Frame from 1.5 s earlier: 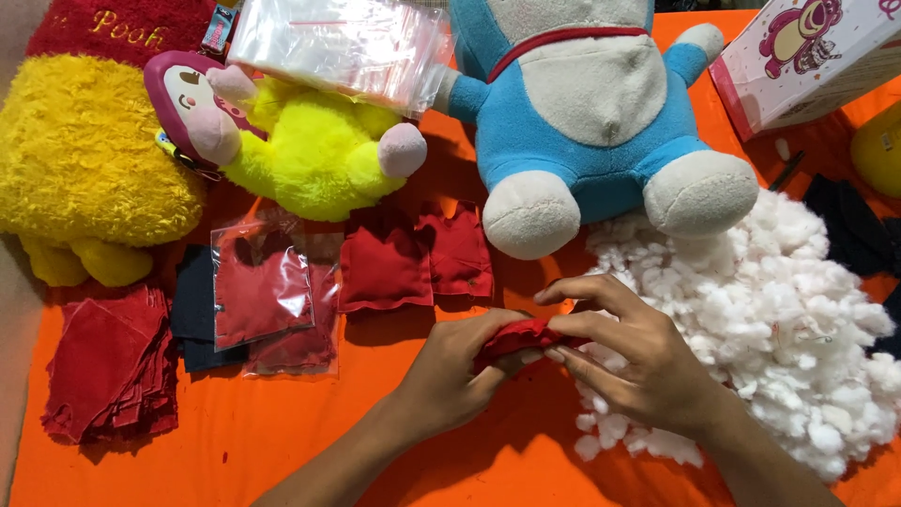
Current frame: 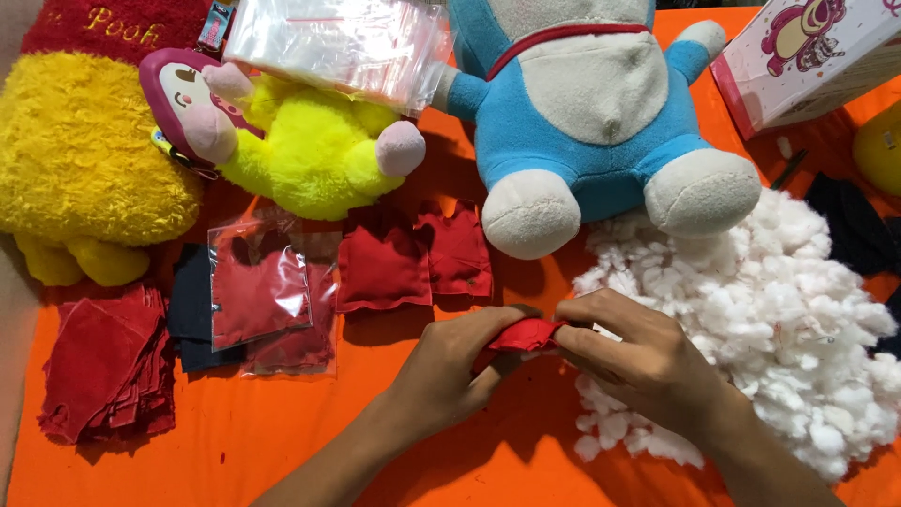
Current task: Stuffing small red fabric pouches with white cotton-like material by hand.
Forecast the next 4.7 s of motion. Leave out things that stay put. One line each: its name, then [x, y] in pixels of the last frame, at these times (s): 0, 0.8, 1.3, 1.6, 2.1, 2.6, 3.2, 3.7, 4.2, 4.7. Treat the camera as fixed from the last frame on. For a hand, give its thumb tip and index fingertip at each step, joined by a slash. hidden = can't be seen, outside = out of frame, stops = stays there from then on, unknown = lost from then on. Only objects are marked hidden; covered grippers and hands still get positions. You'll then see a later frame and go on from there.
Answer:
small red fabric pouch: [521, 338] [523, 342] [524, 347] [525, 347] [514, 324] [504, 317] stops
left hand: [528, 349]/[533, 320] [529, 355]/[541, 328] [532, 363]/[546, 322] [541, 367]/[551, 327] [509, 331]/[518, 309] [515, 326]/[509, 281] [506, 318]/[511, 291] [501, 312]/[502, 291] stops
right hand: [558, 348]/[559, 334] [552, 369]/[540, 357] [559, 356]/[552, 339] [555, 360]/[552, 342] [563, 327]/[560, 297] [564, 344]/[563, 321] [573, 342]/[569, 331] [571, 315]/[554, 312] [565, 343]/[556, 328] [565, 324]/[555, 304]

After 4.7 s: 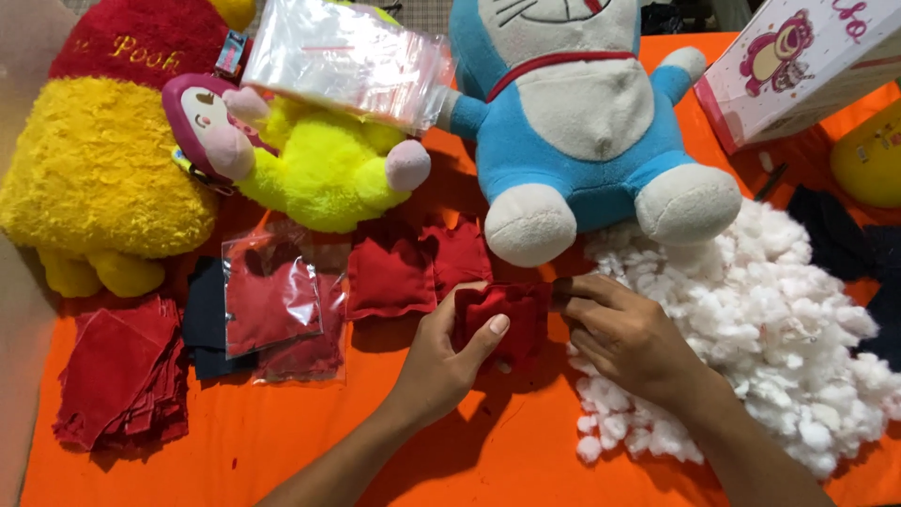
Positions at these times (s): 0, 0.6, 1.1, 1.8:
small red fabric pouch: [504, 323] [502, 322] [503, 322] [522, 369]
small white cotton tuft: hidden hidden [554, 309] [545, 342]
left hand: [503, 317]/[505, 295] [503, 316]/[504, 293] [503, 318]/[502, 294] [545, 376]/[532, 352]
right hand: [566, 330]/[556, 310] [557, 329]/[551, 313] [562, 326]/[556, 309] [558, 354]/[553, 341]

